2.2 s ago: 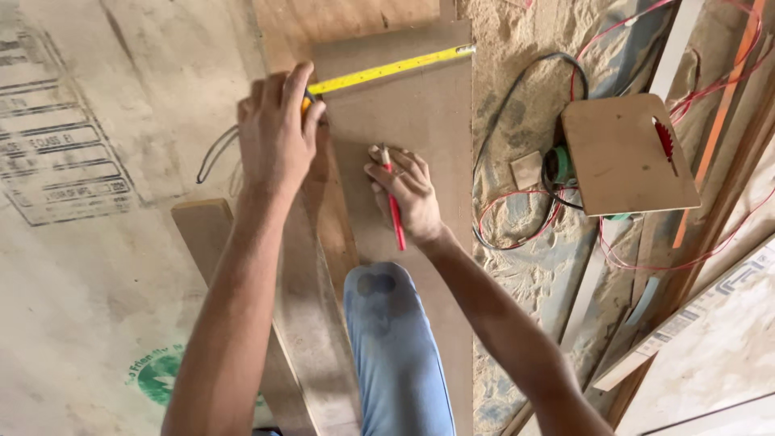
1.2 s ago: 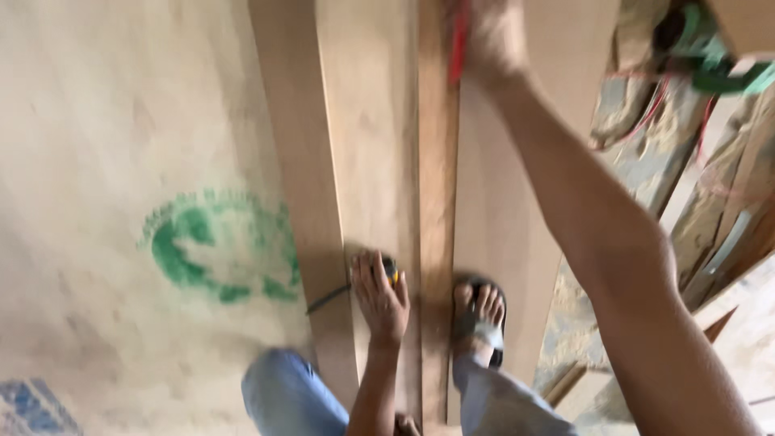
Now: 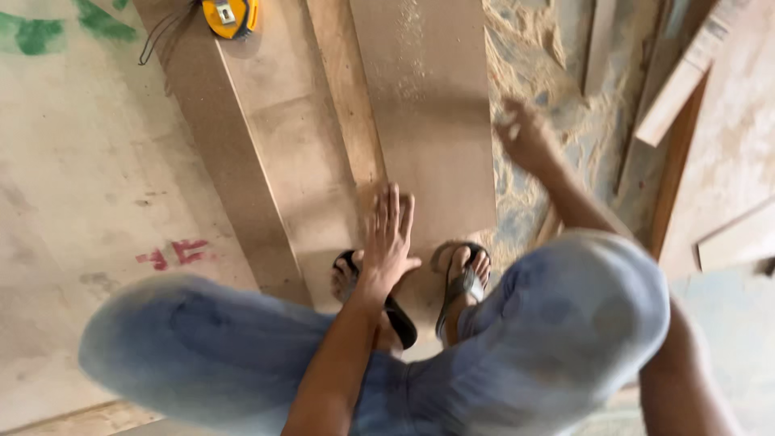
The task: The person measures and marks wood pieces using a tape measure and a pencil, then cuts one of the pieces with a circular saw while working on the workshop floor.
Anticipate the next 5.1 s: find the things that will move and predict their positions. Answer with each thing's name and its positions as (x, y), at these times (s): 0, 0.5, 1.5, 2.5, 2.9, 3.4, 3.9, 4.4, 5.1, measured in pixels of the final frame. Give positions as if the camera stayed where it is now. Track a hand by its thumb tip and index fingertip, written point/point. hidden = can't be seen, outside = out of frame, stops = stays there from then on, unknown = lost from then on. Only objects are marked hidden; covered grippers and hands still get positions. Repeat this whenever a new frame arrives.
wide brown MDF board: (426, 97) (394, 18) (403, 71) outside outside outside stops
long narrow MDF plank: (218, 151) (218, 151) (218, 151) (218, 151) (218, 151) (224, 133) (162, 68) (399, 82) outside
left hand: (419, 261)/(404, 194) (423, 225)/(407, 159) (428, 200)/(394, 131) (423, 177)/(388, 110) (424, 170)/(386, 97) (287, 216)/(227, 243) (131, 30)/(155, 68) (376, 117)/(396, 140) (424, 96)/(403, 72)
right hand: (498, 121)/(506, 99) (483, 115)/(477, 120) (499, 124)/(494, 109) (499, 101)/(495, 85) (500, 89)/(496, 73) (526, 126)/(527, 110) (450, 178)/(442, 157) (478, 253)/(479, 237) (459, 177)/(461, 170)

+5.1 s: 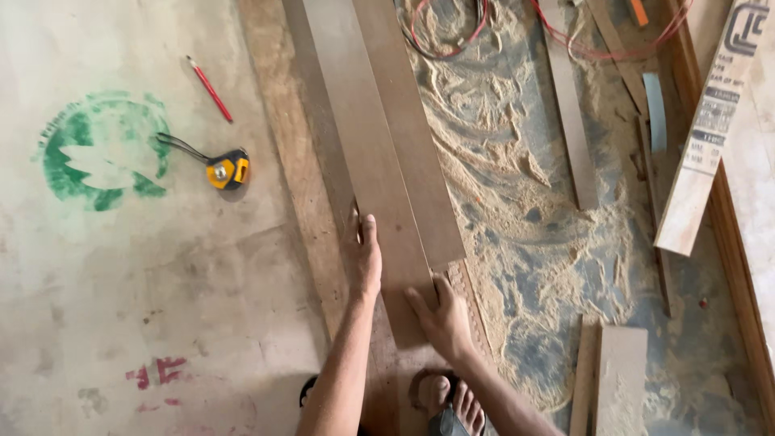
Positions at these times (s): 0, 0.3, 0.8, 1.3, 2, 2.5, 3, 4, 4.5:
long narrow MDF plank: (366, 139) (366, 138) (379, 185) (387, 198) (390, 210) (390, 209) (389, 200) outside outside
left hand: (368, 216)/(355, 199) (371, 220)/(357, 199) (369, 223)/(355, 205) (389, 237)/(355, 206) (420, 285)/(381, 235) (415, 274)/(378, 228) (377, 119)/(362, 98) outside outside
right hand: (409, 290)/(420, 284) (398, 236)/(413, 233) (424, 284)/(416, 277) (445, 293)/(444, 298) (434, 276)/(432, 273) (431, 278)/(432, 275) (454, 296)/(449, 300) outside outside

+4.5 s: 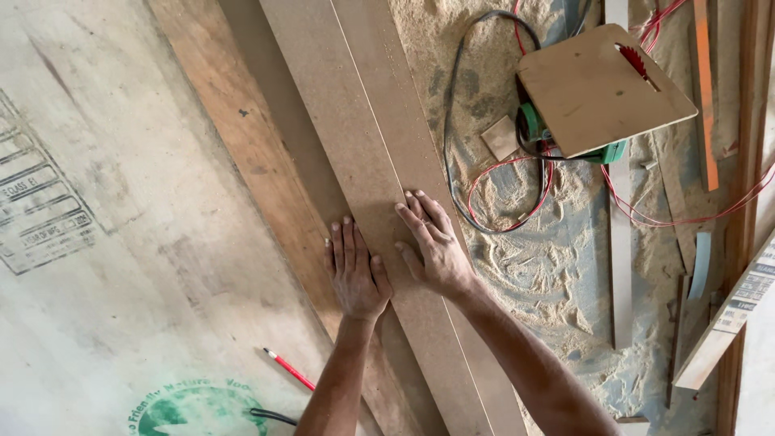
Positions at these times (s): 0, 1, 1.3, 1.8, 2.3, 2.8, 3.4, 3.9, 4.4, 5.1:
long narrow MDF plank: (363, 176) (391, 209) stops
green circular saw with wooden base: (596, 97) (596, 97) (596, 97) (596, 103) (722, 193) outside outside outside outside outside
left hand: (375, 255)/(354, 224) (388, 259)/(364, 230) (428, 282)/(409, 255) (432, 282)/(412, 254) (430, 276)/(411, 247) (439, 300)/(422, 277) (472, 403)/(468, 386) (475, 407)/(469, 389) (472, 405)/(469, 388) (474, 411)/(469, 395)
right hand: (400, 244)/(402, 204) (389, 240)/(388, 200) (436, 224)/(422, 206) (622, 134)/(609, 120) (769, 234)/(761, 234) outside outside outside outside outside

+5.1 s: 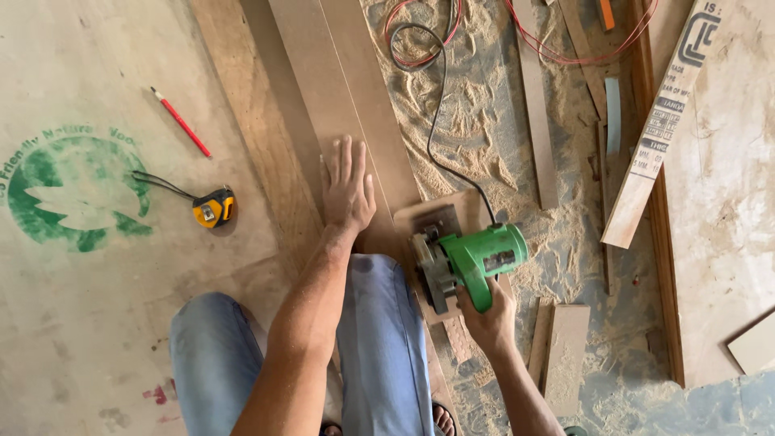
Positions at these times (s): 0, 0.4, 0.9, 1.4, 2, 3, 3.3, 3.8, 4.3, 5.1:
green circular saw with wooden base: (464, 257) (442, 199) (420, 124) (416, 114) outside outside outside outside outside outside
left hand: (368, 174)/(359, 141) (369, 174)/(359, 141) (369, 175)/(359, 141) (339, 81)/(324, 45) outside outside outside outside outside unknown
right hand: (463, 286)/(469, 282) (445, 216)/(456, 223) (417, 129)/(425, 135) (417, 128)/(428, 132) outside outside outside outside outside (381, 38)/(386, 43)

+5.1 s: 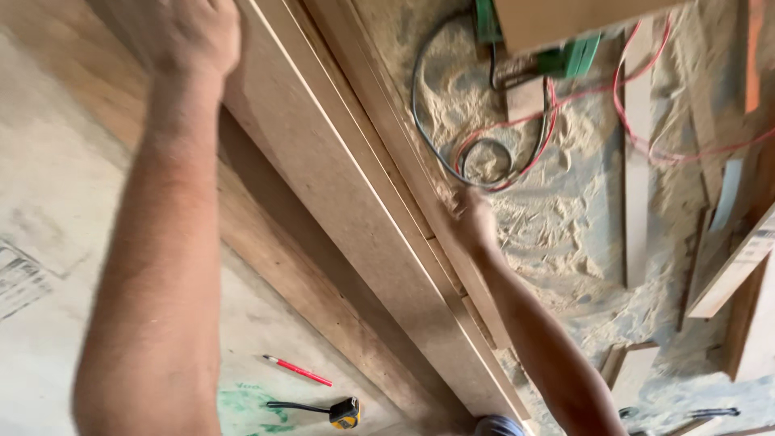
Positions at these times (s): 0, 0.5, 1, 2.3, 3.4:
thin MDF offcut strip: (412, 163) (430, 193) hidden outside outside
right hand: (460, 188)/(464, 187) (422, 216)/(448, 192) unknown

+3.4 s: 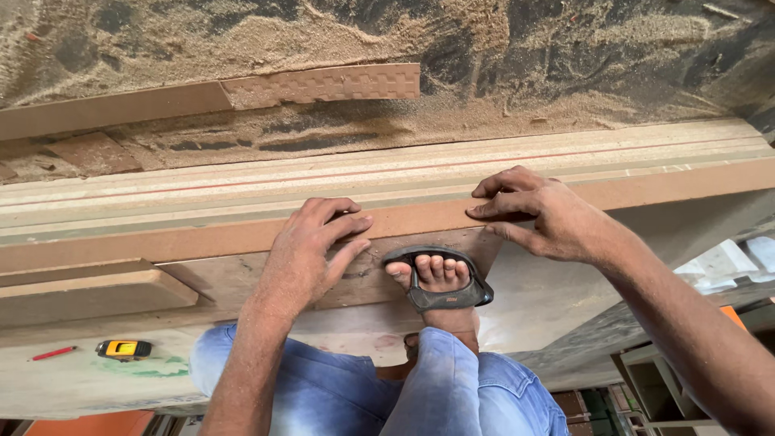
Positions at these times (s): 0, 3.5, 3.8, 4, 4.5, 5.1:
thin MDF offcut strip: (418, 218) (385, 225) (436, 217) (449, 220) (427, 201) (422, 199)
left hand: (365, 246)/(364, 221) (431, 244)/(429, 230) (427, 240)/(424, 227) (426, 243)/(425, 224) (381, 235)/(377, 220) (357, 237)/(356, 222)

